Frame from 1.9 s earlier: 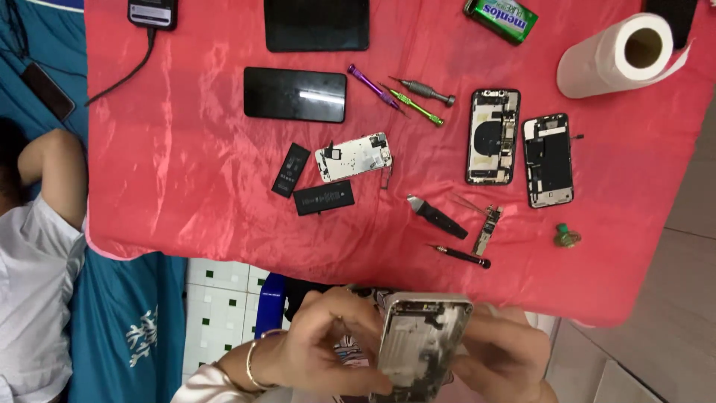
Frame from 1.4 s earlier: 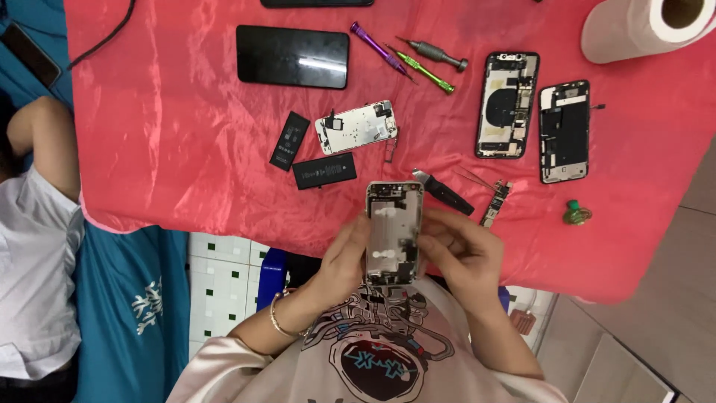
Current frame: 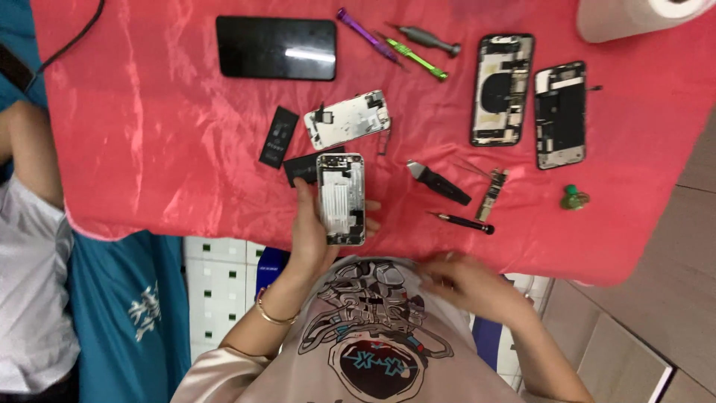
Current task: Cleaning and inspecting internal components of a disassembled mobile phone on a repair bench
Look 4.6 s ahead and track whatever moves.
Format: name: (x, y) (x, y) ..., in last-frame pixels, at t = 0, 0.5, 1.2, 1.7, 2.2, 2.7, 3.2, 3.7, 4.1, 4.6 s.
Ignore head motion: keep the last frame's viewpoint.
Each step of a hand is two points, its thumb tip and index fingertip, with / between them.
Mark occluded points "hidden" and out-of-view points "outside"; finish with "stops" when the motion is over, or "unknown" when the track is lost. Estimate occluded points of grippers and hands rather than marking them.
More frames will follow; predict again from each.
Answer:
empty silver phone housing: (342, 199) (388, 196) (376, 199) stops
white paper towel roll: (638, 13) (638, 13) (608, 189) (552, 95) (681, 77) (638, 52) (587, 106) stops
white paper towel sheet: hidden hidden (505, 186) (483, 90) (452, 101) (371, 147) (413, 178) (408, 217) (411, 214) (413, 209)
left hand: (292, 183)/(360, 190) (379, 208)/(370, 173) (493, 176)/(511, 107) (496, 97)/(521, 88) (415, 158)/(406, 117) (351, 148)/(357, 126) (396, 180)/(397, 167) (361, 219)/(393, 210) (398, 206)/(404, 189) (393, 198)/(409, 185)
right hand: (421, 290)/(416, 282) (684, 58)/outside (610, 137)/(607, 82) (518, 154)/(627, 53) (669, 100)/(678, 83) (687, 23)/(673, 25) (424, 197)/(433, 172) (458, 212)/(442, 216) (437, 216)/(441, 209) (435, 205)/(440, 167)

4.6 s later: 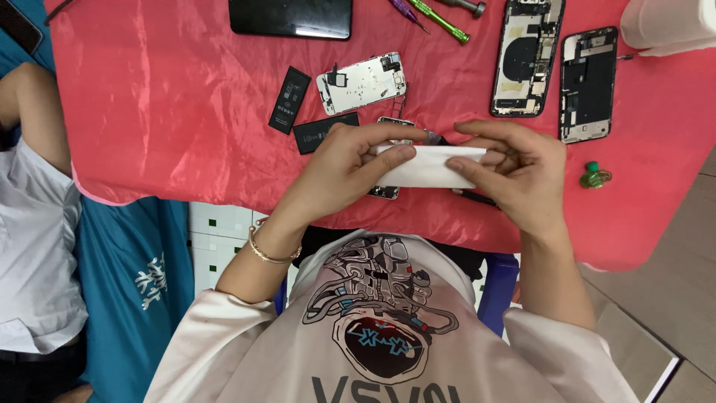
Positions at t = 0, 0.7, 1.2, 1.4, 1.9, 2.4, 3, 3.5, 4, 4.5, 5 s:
white paper towel sheet: (431, 167) (431, 150) (418, 160) (416, 160) (414, 181) (415, 186) (420, 196) stops
left hand: (411, 152)/(429, 137) (428, 152)/(431, 145) (404, 150)/(426, 132) (411, 152)/(423, 128) (410, 176)/(425, 161) (403, 178)/(405, 171) (405, 186)/(416, 178) (411, 191)/(417, 176) (414, 191)/(419, 173) (409, 191)/(416, 180) (414, 194)/(419, 177)
right hand: (453, 166)/(462, 125) (443, 150)/(463, 132) (418, 164)/(414, 166) (419, 170)/(412, 169) (420, 177)/(428, 165) (425, 174)/(428, 168) (428, 189)/(428, 185) (425, 196)/(427, 187) (414, 191)/(418, 180) (422, 194)/(424, 184) (419, 196)/(422, 186)

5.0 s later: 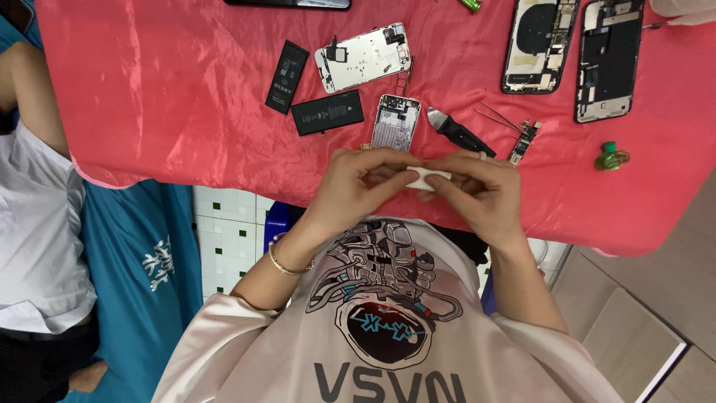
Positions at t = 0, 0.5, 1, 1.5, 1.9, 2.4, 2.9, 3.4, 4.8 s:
empty silver phone housing: (393, 134) (393, 134) (393, 134) (393, 134) (393, 134) (393, 134) (393, 134) (392, 137) (414, 167)
white paper towel sheet: (426, 178) (431, 179) (412, 156) (411, 158) (414, 159) (416, 166) (418, 172) (433, 137) (464, 156)
left hand: (416, 177)/(421, 159) (412, 186)/(418, 171) (400, 165)/(402, 145) (401, 160)/(411, 158) (400, 165)/(412, 161) (400, 177)/(407, 175) (399, 164)/(400, 162) (386, 133)/(374, 105) (411, 173)/(424, 137)
right hand: (422, 179)/(424, 168) (417, 180)/(422, 170) (415, 163)/(410, 159) (414, 169)/(413, 165) (419, 160)/(419, 161) (415, 179)/(405, 185) (400, 176)/(404, 168) (421, 133)/(419, 132) (452, 146)/(450, 142)

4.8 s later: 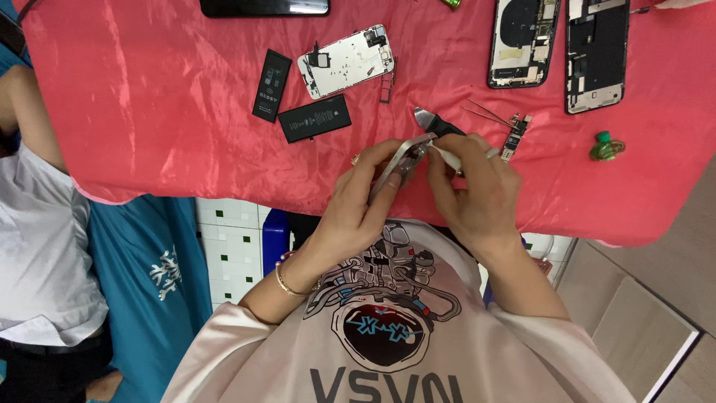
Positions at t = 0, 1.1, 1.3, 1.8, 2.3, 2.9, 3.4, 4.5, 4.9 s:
empty silver phone housing: (401, 170) (400, 176) (395, 175) (400, 186) (404, 190) (399, 185) (397, 182) (405, 184) (403, 181)
white paper towel sheet: (447, 158) (446, 168) (454, 171) (471, 174) (449, 183) (439, 183) (422, 196) (399, 166) (397, 168)
left hand: (395, 178)/(405, 142) (389, 181)/(399, 145) (391, 180)/(397, 139) (385, 183)/(390, 141) (396, 195)/(400, 154) (388, 192)/(393, 155) (368, 172)/(389, 140) (380, 170)/(401, 144) (377, 162)/(395, 137)
right hand: (436, 149)/(433, 145) (438, 154)/(433, 152) (442, 160)/(439, 157) (455, 167)/(460, 167) (447, 162)/(443, 164) (436, 163)/(431, 162) (420, 179)/(417, 186) (411, 172)/(409, 174) (401, 181)/(408, 184)

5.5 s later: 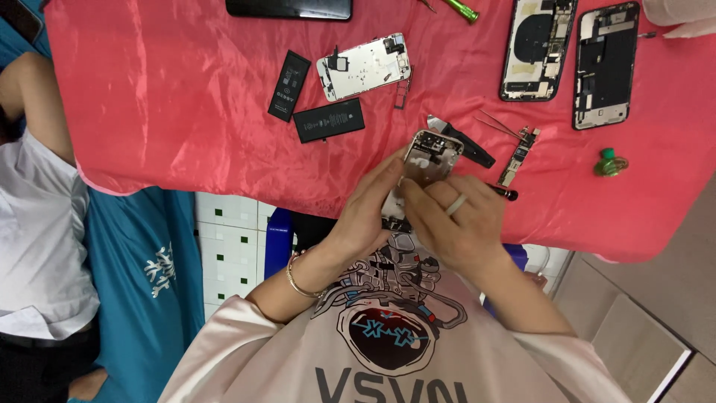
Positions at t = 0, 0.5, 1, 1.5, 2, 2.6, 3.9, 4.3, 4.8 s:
empty silver phone housing: (423, 179) (422, 175) (423, 170) (416, 163) (421, 162) (460, 130) (461, 128) (450, 127) (448, 135)
white paper towel sheet: (401, 182) (392, 190) (454, 167) (527, 139) (528, 158) (586, 140) (457, 196) (410, 181) (416, 162)
left hand: (408, 153)/(417, 133) (409, 148)/(420, 129) (415, 142)/(428, 124) (396, 137)/(422, 128) (389, 147)/(421, 126) (404, 134)/(446, 82) (417, 125)/(475, 102) (403, 135)/(442, 86) (402, 141)/(430, 100)
right hand: (410, 194)/(405, 187) (404, 201)/(400, 205) (424, 177)/(415, 179) (541, 147)/(526, 140) (548, 163)/(533, 159) (592, 146)/(593, 138) (474, 193)/(477, 197) (443, 181)/(427, 180) (446, 158)/(439, 161)

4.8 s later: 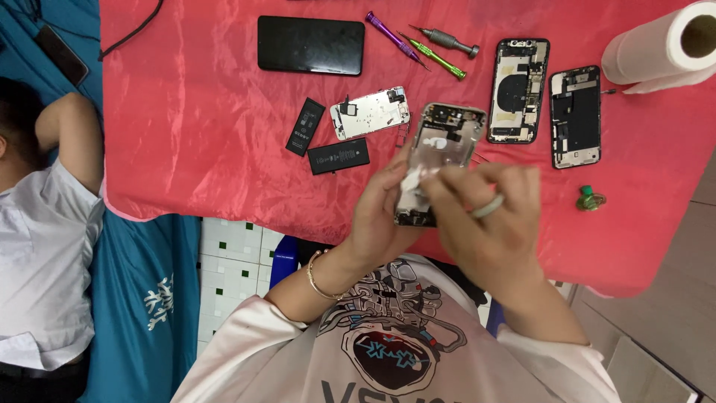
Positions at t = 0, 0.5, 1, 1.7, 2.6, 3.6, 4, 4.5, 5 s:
empty silver phone housing: (440, 165) (431, 172) (444, 185) (446, 189) (454, 196) (447, 193) (447, 193) (443, 185) (444, 186)
white paper towel sheet: (413, 180) (485, 199) (461, 181) (524, 221) (457, 185) (430, 180) (426, 184) (414, 213) (416, 228)
left hand: (402, 168)/(425, 138) (394, 169)/(439, 158) (408, 185)/(445, 150) (411, 184)/(449, 155) (418, 191)/(450, 160) (405, 189)/(429, 165) (409, 189)/(444, 160) (405, 181)/(438, 157) (407, 184)/(438, 155)
right hand: (437, 178)/(431, 179) (488, 186)/(500, 197) (475, 178)/(475, 183) (526, 211)/(528, 219) (471, 195)/(471, 190) (438, 183)/(442, 181) (432, 193)/(431, 190) (424, 220)/(413, 217) (446, 224)/(426, 226)

